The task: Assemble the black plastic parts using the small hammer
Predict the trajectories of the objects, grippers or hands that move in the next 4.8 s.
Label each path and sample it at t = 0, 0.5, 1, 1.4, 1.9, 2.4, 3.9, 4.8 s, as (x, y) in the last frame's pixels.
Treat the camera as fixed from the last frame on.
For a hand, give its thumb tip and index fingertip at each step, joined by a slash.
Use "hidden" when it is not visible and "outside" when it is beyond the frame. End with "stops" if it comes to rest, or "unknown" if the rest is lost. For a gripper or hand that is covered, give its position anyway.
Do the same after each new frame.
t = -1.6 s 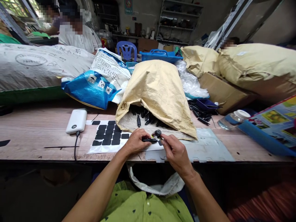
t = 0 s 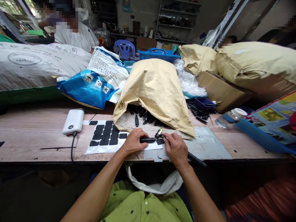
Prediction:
small hammer: (159, 134) (159, 134) (159, 134) (159, 133) (159, 134) (159, 133) (152, 132) (162, 132)
black plastic part: (148, 140) (148, 140) (159, 180) hidden hidden hidden hidden hidden
black plastic part: (136, 120) (136, 120) (136, 120) (136, 120) (137, 118) (139, 122) (148, 136) (147, 137)
left hand: (146, 144)/(149, 139) (149, 143)/(149, 139) (157, 178)/(155, 178) (148, 180)/(147, 180) (142, 126)/(141, 129) (139, 126)/(138, 125) (149, 140)/(148, 137) (145, 140)/(147, 137)
right hand: (166, 138)/(163, 133) (166, 138)/(164, 133) (166, 138)/(164, 134) (166, 138)/(164, 134) (166, 138)/(164, 133) (166, 138)/(164, 134) (158, 138)/(154, 132) (169, 136)/(167, 133)

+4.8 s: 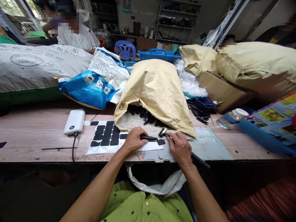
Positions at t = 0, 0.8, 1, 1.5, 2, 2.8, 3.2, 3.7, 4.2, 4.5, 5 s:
small hammer: (163, 133) (163, 133) (163, 133) (163, 133) (163, 133) (163, 133) (163, 133) (163, 133) (160, 132) (155, 134) (153, 136)
black plastic part: (148, 138) (148, 138) (148, 138) (149, 137) (149, 137) (155, 141) (147, 134) (144, 138) stops
left hand: (145, 140)/(148, 137) (144, 141)/(148, 137) (144, 141)/(148, 137) (145, 140)/(148, 137) (146, 139)/(149, 137) (155, 144)/(155, 140) (149, 136)/(148, 133) (145, 141)/(147, 138) (146, 140)/(148, 138) (146, 141)/(148, 138) (145, 143)/(147, 140)
right hand: (170, 137)/(167, 133) (170, 137)/(168, 133) (170, 137)/(168, 133) (169, 137)/(168, 133) (169, 137)/(168, 133) (169, 137)/(168, 133) (170, 137)/(168, 134) (170, 137)/(168, 133) (166, 138)/(162, 135) (162, 140)/(157, 137) (161, 141)/(155, 135)

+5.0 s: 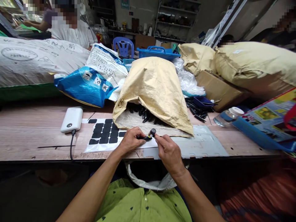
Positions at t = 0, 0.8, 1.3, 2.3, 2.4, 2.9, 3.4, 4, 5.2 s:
small hammer: (152, 133) (162, 131) (166, 130) (164, 131) (163, 131) (164, 131) (164, 131) (163, 131) (154, 133)
black plastic part: hidden hidden hidden hidden hidden (145, 112) (150, 132) (147, 137) (146, 136)
left hand: (144, 140)/(146, 138) (145, 139)/(147, 136) (146, 138)/(147, 136) (149, 177)/(149, 176) (151, 178)/(152, 178) (150, 113)/(145, 115) (148, 134)/(146, 132) (147, 140)/(147, 136) (146, 139)/(146, 137)
right hand: (160, 138)/(154, 133) (167, 137)/(163, 133) (171, 136)/(169, 132) (170, 136)/(168, 131) (170, 136)/(168, 131) (170, 136)/(168, 132) (170, 136)/(168, 131) (170, 136)/(168, 132) (160, 140)/(157, 134)

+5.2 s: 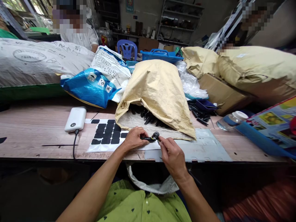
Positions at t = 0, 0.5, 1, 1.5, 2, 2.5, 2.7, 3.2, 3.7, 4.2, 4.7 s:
small hammer: (156, 136) (163, 132) (163, 133) (163, 133) (163, 132) (163, 132) (163, 132) (163, 132) (163, 132) (163, 132) (158, 134)
black plastic part: (148, 138) (148, 139) (148, 139) (155, 148) hidden hidden hidden hidden hidden hidden hidden
black plastic part: hidden hidden hidden hidden hidden hidden hidden (147, 119) (150, 139) stops
left hand: (147, 141)/(148, 139) (146, 142)/(148, 138) (146, 143)/(148, 138) (155, 148)/(154, 150) (155, 177)/(153, 176) (151, 180)/(151, 179) (162, 177)/(161, 178) (148, 122)/(147, 122) (145, 141)/(149, 139) (150, 142)/(149, 139) (150, 141)/(149, 139)
right hand: (162, 142)/(159, 136) (170, 137)/(167, 133) (169, 138)/(167, 133) (169, 138)/(167, 133) (169, 138)/(167, 133) (169, 138)/(167, 133) (169, 138)/(167, 133) (169, 138)/(167, 133) (169, 138)/(167, 133) (169, 138)/(167, 133) (165, 140)/(160, 135)

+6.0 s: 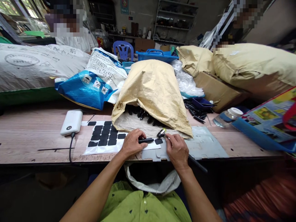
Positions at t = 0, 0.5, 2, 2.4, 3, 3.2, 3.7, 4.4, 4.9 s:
small hammer: (161, 133) (162, 133) (162, 133) (161, 134) (162, 133) (162, 133) (162, 133) (161, 133) (154, 130)
black plastic part: hidden hidden hidden hidden hidden hidden (140, 111) (148, 137) (147, 136)
left hand: (145, 143)/(145, 139) (147, 142)/(146, 139) (197, 208)/(183, 210) unknown
right hand: (169, 138)/(166, 134) (168, 138)/(166, 134) (168, 138)/(166, 134) (167, 138)/(167, 133) (168, 137)/(166, 134) (168, 138)/(167, 134) (168, 138)/(167, 134) (168, 138)/(167, 134) (160, 136)/(156, 132)

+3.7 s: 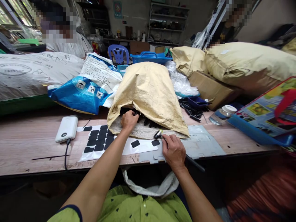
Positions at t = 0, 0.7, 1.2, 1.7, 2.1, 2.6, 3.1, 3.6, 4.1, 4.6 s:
small hammer: (158, 134) (158, 135) (149, 131) (148, 134) (155, 132) (159, 134) stops
black plastic part: (136, 113) (144, 139) (144, 139) (143, 138) (144, 139) (143, 139) (143, 139) (144, 135) stops
left hand: (138, 116)/(136, 115) (144, 141)/(143, 138) (144, 142)/(143, 138) (144, 141)/(143, 138) (143, 142)/(142, 138) (142, 142)/(141, 138) (141, 142)/(141, 138) (143, 136)/(142, 137) stops
right hand: (165, 139)/(163, 135) (165, 139)/(163, 135) (155, 138)/(151, 134) (153, 141)/(150, 136) (161, 137)/(158, 133) (165, 138)/(163, 134) stops

